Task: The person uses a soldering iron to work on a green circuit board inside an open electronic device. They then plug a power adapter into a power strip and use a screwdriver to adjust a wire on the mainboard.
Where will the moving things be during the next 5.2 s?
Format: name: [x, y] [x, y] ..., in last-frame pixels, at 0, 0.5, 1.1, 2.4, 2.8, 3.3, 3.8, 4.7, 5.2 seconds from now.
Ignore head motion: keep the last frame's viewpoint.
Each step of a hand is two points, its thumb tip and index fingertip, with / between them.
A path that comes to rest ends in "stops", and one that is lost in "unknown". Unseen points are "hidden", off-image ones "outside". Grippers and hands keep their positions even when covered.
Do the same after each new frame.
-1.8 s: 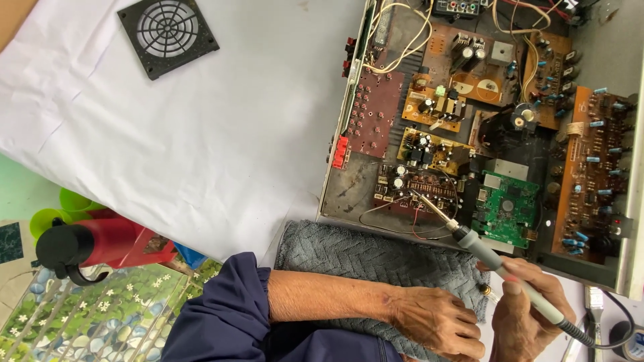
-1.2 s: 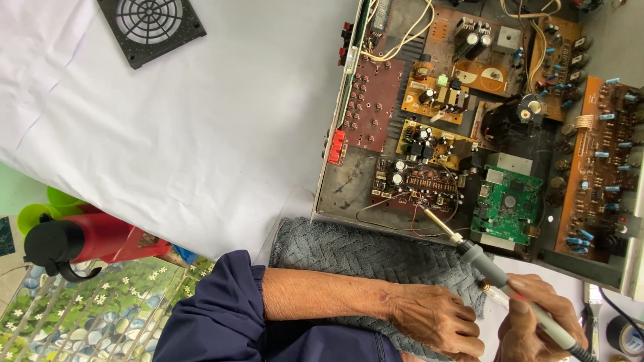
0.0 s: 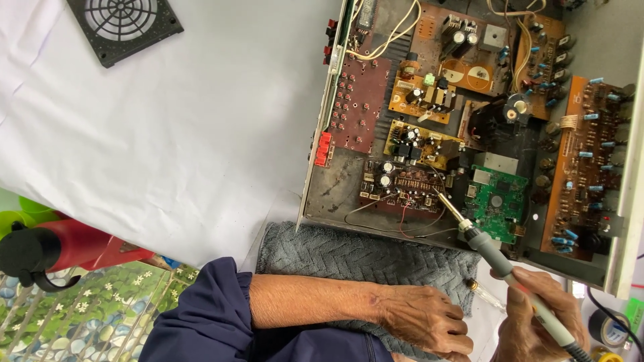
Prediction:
grey and white soldering iron: [498, 261] [508, 263] [502, 272] [532, 302] [527, 301] [531, 299] [527, 297] [528, 299] [522, 311]
left hand: [468, 358]/[454, 342] [467, 361]/[458, 341] outside/[455, 338] [473, 360]/[451, 335] [474, 360]/[452, 335] [469, 357]/[452, 335] [471, 357]/[454, 336] [472, 357]/[451, 334] [475, 352]/[465, 328]
right hand: [517, 277]/[517, 273] [528, 283]/[527, 279] [521, 294]/[525, 289] [547, 329]/[551, 327] [542, 324]/[545, 328] [550, 332]/[551, 325] [542, 324]/[543, 320] [543, 329]/[547, 326] [540, 346]/[545, 337]

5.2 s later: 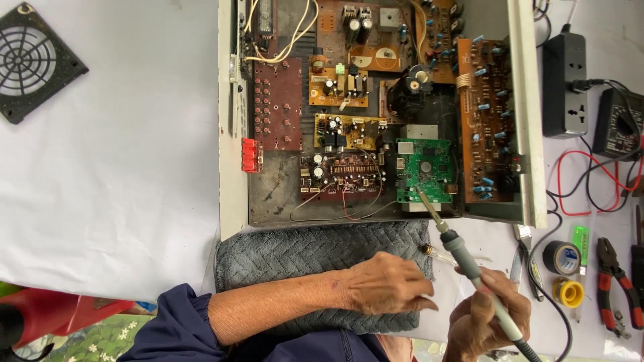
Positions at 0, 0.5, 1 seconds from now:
grey and white soldering iron: [467, 261] [443, 268] [443, 262]
left hand: [434, 310]/[424, 292] [439, 280]/[454, 263] [439, 266]/[445, 258]
right hand: [485, 289]/[491, 280] [453, 296]/[456, 280] [421, 328]/[425, 322]

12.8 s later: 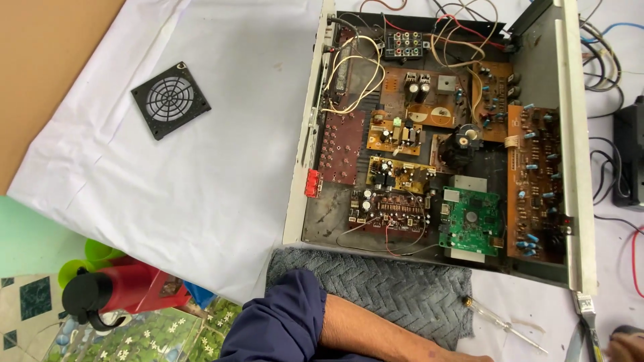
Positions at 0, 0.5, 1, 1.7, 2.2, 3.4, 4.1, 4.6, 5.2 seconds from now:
thin grey-white wire: [339, 236] [339, 236] [339, 236] [339, 236] [366, 220] stops

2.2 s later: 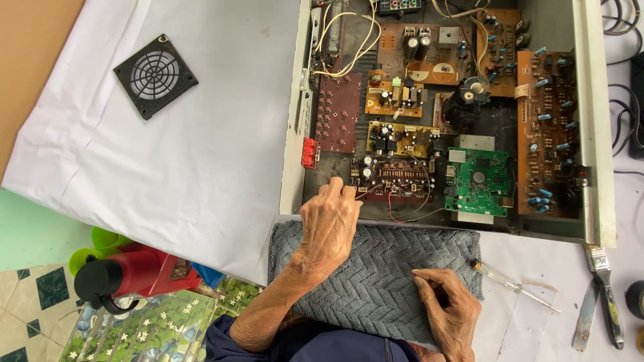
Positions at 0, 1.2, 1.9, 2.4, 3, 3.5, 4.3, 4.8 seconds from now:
thin grey-white wire: [363, 194] [363, 193] [363, 194] [363, 191] [363, 194] [377, 208] [379, 218] [385, 223]
left hand: [357, 199]/[348, 200] [352, 196]/[347, 204] [353, 198]/[350, 207] [356, 194]/[353, 206] [360, 193]/[355, 206] [368, 209]/[362, 205] [372, 215]/[370, 206] [380, 217]/[377, 212]
right hand: [417, 278]/[415, 274] [416, 278]/[415, 273] [417, 277]/[416, 272] [417, 277]/[416, 273] [417, 277]/[416, 273] [429, 277]/[430, 269] [411, 231]/[404, 226] [408, 230]/[407, 220]

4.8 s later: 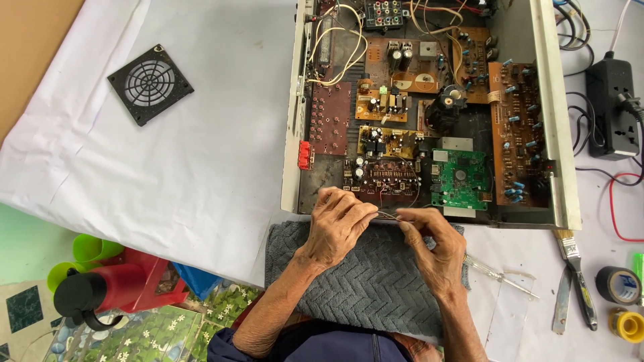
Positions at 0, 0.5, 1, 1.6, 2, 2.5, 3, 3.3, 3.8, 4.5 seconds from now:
right hand: [402, 223]/[401, 214] [408, 218]/[407, 216] [398, 223]/[398, 215] [398, 226]/[396, 218] [399, 227]/[395, 221] [392, 229]/[392, 230] [403, 226]/[400, 224] [408, 223]/[407, 221] [398, 222]/[398, 219] [408, 220]/[409, 217]

